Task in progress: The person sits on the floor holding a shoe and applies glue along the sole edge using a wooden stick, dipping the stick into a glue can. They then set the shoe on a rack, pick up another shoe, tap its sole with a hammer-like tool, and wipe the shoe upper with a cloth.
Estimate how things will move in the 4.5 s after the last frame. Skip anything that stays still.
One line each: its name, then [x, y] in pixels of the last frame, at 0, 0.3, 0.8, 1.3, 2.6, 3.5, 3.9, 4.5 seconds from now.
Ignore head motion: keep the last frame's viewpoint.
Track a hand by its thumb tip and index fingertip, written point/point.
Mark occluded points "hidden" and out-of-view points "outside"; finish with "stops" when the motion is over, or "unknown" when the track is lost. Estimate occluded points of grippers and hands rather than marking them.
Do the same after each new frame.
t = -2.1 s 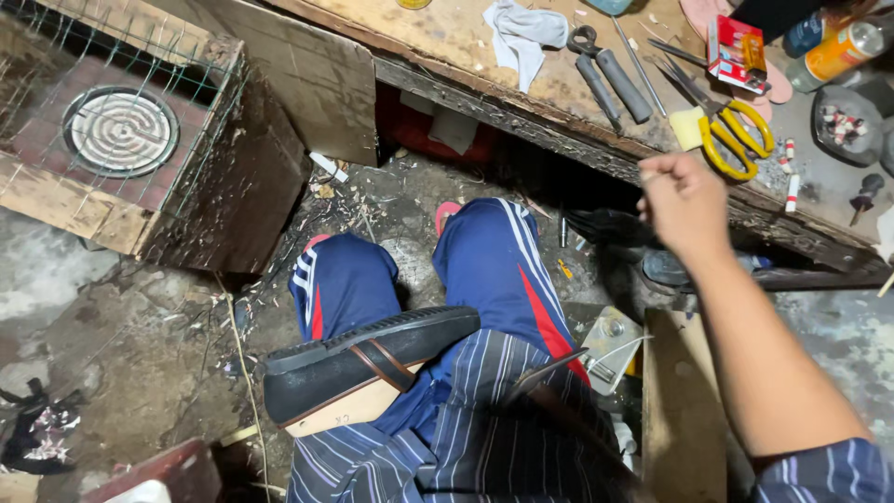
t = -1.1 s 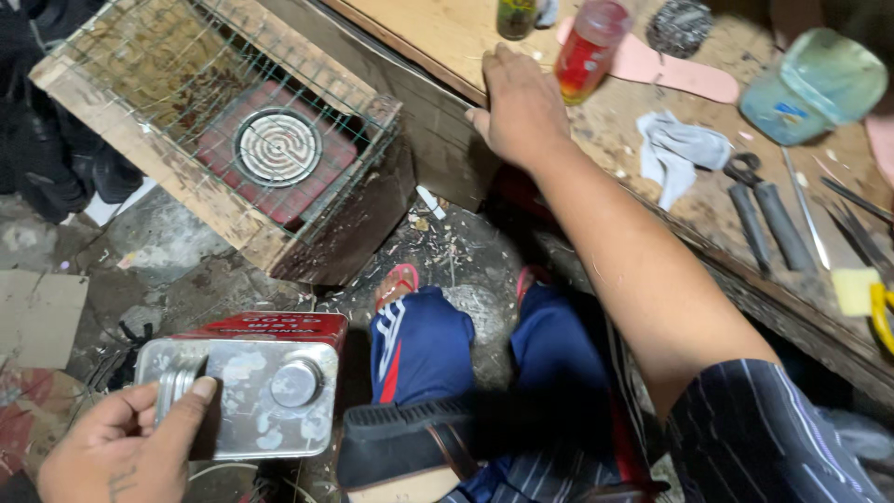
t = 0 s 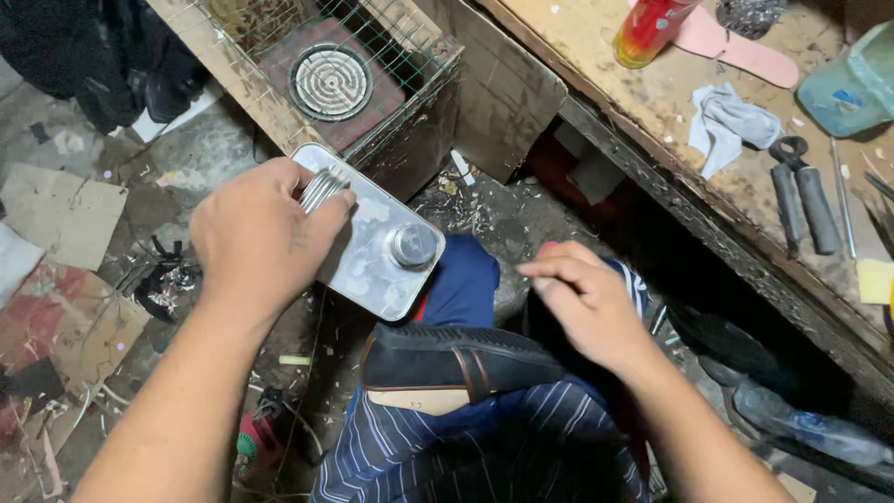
red metal glue can: [370, 240] [369, 254] [376, 260] [394, 263] [373, 253] [390, 249] [392, 250] [398, 252]
round silver screw cap: [412, 246] [424, 246] [420, 250] [719, 128] [709, 138] stops
thin wooden stick: [571, 103] [571, 162] [572, 275] hidden hidden [631, 242] [603, 279] [556, 288]
left hand: [348, 200]/[304, 206] [348, 217]/[308, 235] [362, 234]/[324, 248] [372, 242]/[333, 258] [431, 293]/[401, 265] [471, 313]/[441, 294] stops
right hand: [537, 282]/[523, 269] [399, 278]/[421, 222] [419, 293]/[409, 261] [682, 133]/[728, 107] [579, 332]/[555, 306] [565, 293]/[562, 277] [544, 292]/[541, 280] [515, 292]/[508, 278]

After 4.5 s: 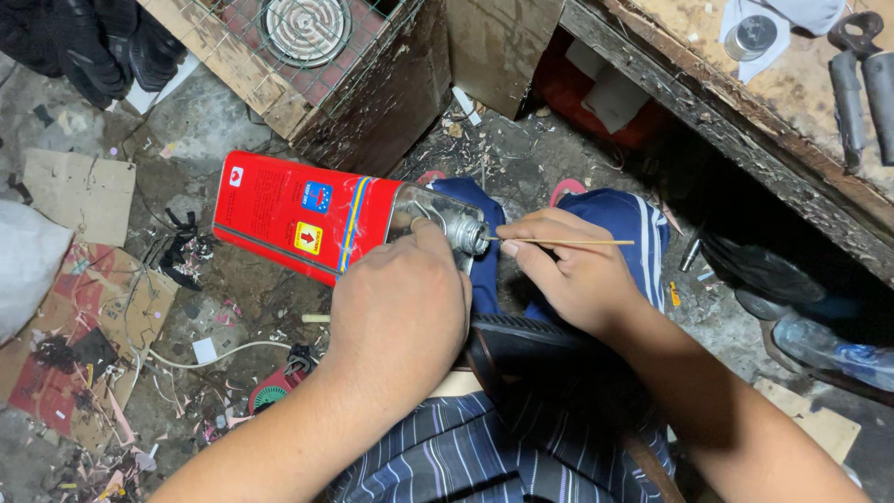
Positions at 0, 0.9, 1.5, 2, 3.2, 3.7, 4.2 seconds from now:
red metal glue can: [342, 224] [342, 220] [338, 220] [327, 242] [327, 329] stops
thin wooden stick: [559, 242] [567, 200] [580, 199] [585, 223] [570, 303] [661, 331] [629, 354]
black loafer with brown-edged strap: [531, 351] [531, 351] [531, 351] [531, 351] [531, 351] [486, 384] [492, 377]
left hand: [462, 279]/[428, 258] [438, 271]/[410, 261] [398, 262]/[372, 260] [291, 232]/[278, 242] [409, 299]/[423, 279] [470, 367]/[466, 322] [471, 372]/[463, 368]
right hand: [512, 250]/[504, 235] [516, 224]/[504, 223] [529, 223]/[518, 226] [581, 237]/[564, 258] [566, 318]/[551, 329] [621, 347]/[598, 347] [588, 372]/[571, 366]

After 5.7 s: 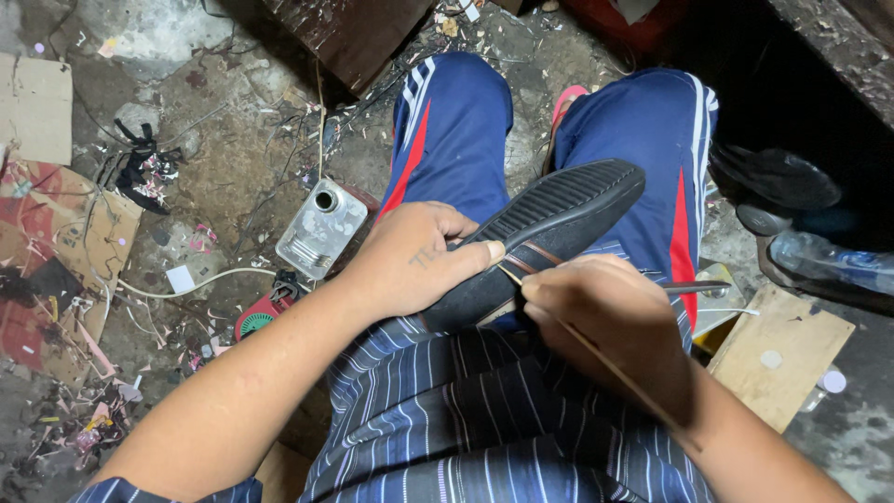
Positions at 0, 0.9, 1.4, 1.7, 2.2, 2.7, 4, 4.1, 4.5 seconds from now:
thin wooden stick: [598, 355] [611, 356] [611, 354] [611, 330] [597, 328] [598, 321] [631, 315] [615, 317] [601, 335]
right hand: [534, 309]/[532, 294] [549, 313]/[539, 297] [545, 311]/[540, 294] [542, 300]/[537, 286] [532, 295]/[532, 275] [533, 284]/[535, 267] [546, 289]/[548, 276] [539, 290]/[541, 277] [532, 302]/[530, 286]

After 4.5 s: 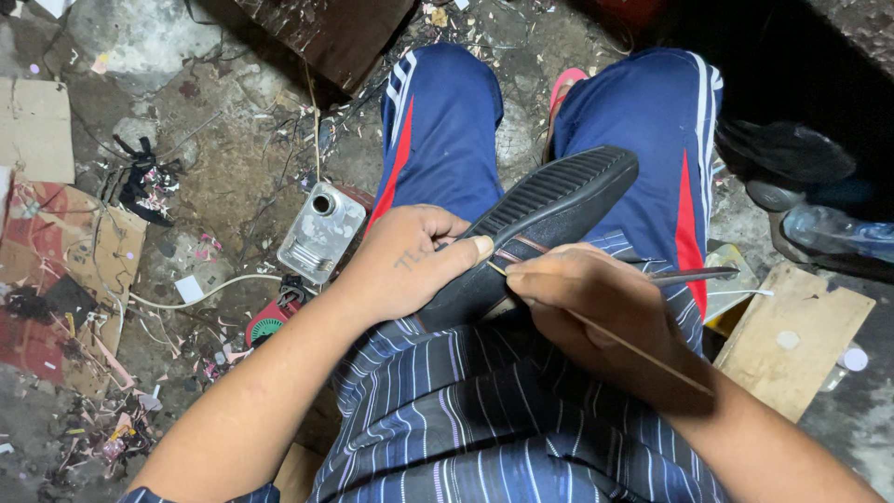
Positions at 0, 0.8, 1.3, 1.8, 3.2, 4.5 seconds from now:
thin wooden stick: [601, 328] [612, 304] [602, 319] [610, 321] [614, 336] [669, 222]
left hand: [485, 249]/[475, 251] [488, 251]/[471, 248] [488, 255]/[472, 248] [487, 251]/[470, 248] [498, 256]/[477, 246] [339, 221]/[268, 204]
right hand: [529, 297]/[524, 281] [534, 290]/[537, 273] [531, 288]/[538, 273] [533, 296]/[533, 281] [537, 299]/[543, 288] [637, 222]/[636, 217]

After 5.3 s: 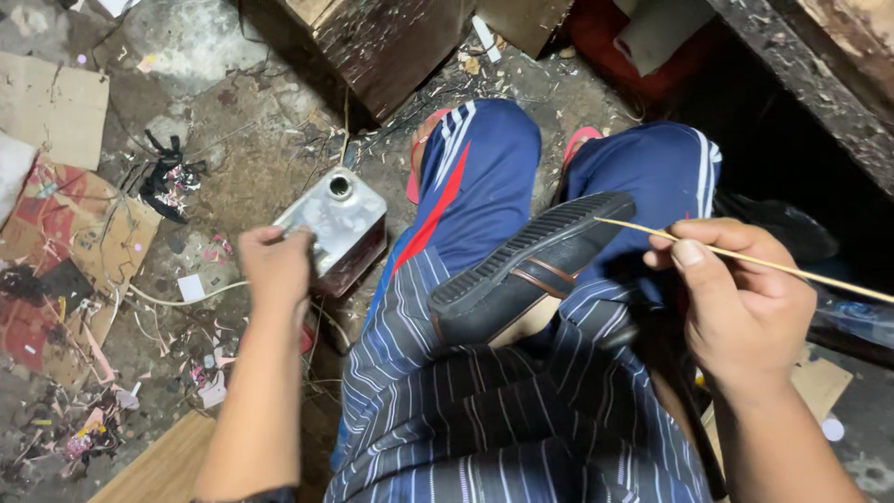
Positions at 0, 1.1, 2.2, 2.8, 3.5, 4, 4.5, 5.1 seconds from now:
red metal glue can: [335, 231] [373, 195] [393, 179] [400, 175] [414, 169] [411, 174] [397, 186] [367, 202]
thin wooden stick: [746, 258] [657, 178] [619, 156] [613, 161] [611, 163] [606, 155] [616, 155] [673, 164]
left hand: [309, 222]/[275, 219] [457, 230]/[421, 200] [517, 221]/[500, 195] [528, 224]/[512, 199] [527, 221]/[514, 192] [516, 227]/[503, 201] [484, 234]/[463, 208] [341, 189]/[295, 183]
right hand: [688, 246]/[683, 237] [587, 181]/[579, 166] [569, 160]/[566, 143] [565, 159]/[565, 145] [566, 156]/[568, 146] [555, 157]/[553, 148] [563, 160]/[560, 156] [641, 176]/[630, 186]

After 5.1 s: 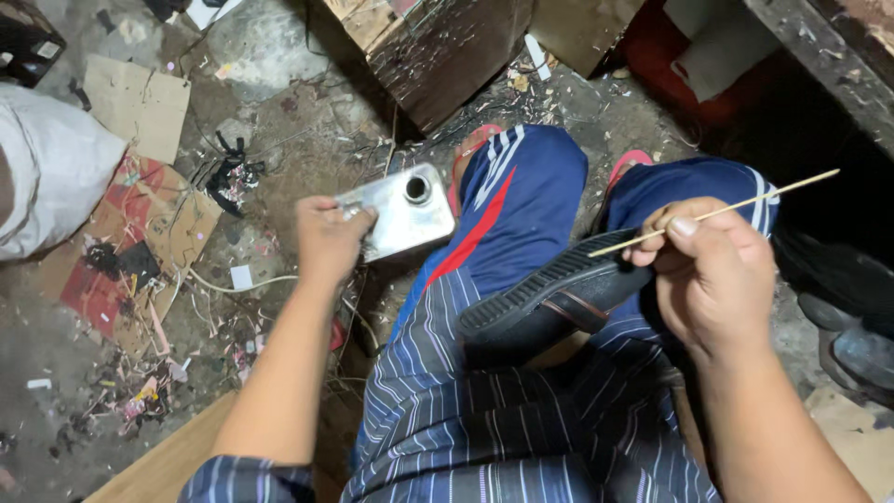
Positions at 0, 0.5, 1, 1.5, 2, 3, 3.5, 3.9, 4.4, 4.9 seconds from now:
red metal glue can: [398, 217] [379, 235] [372, 259] stops
thin wooden stick: [714, 212] [700, 226] [738, 256] [743, 384] [690, 387] [640, 399] [631, 408] [623, 417] [632, 434] [649, 401]
black loafer with brown-edged strap: [556, 298] [556, 298] [556, 298] [572, 312] [569, 310] [572, 311] stops
left hand: [374, 203]/[332, 194] [368, 216]/[331, 218] [449, 242]/[449, 242] [528, 313]/[520, 296] [528, 326]/[518, 296] [526, 325]/[518, 293] [531, 325]/[521, 294] [533, 330]/[525, 299] stops
right hand: [677, 220]/[664, 230] [669, 233]/[653, 233] [714, 263]/[691, 274] [661, 371]/[657, 364] [614, 362]/[618, 352] [579, 370]/[585, 360] [577, 376]/[579, 364] [571, 378]/[577, 365] [574, 387]/[585, 373] [588, 368]/[597, 354]

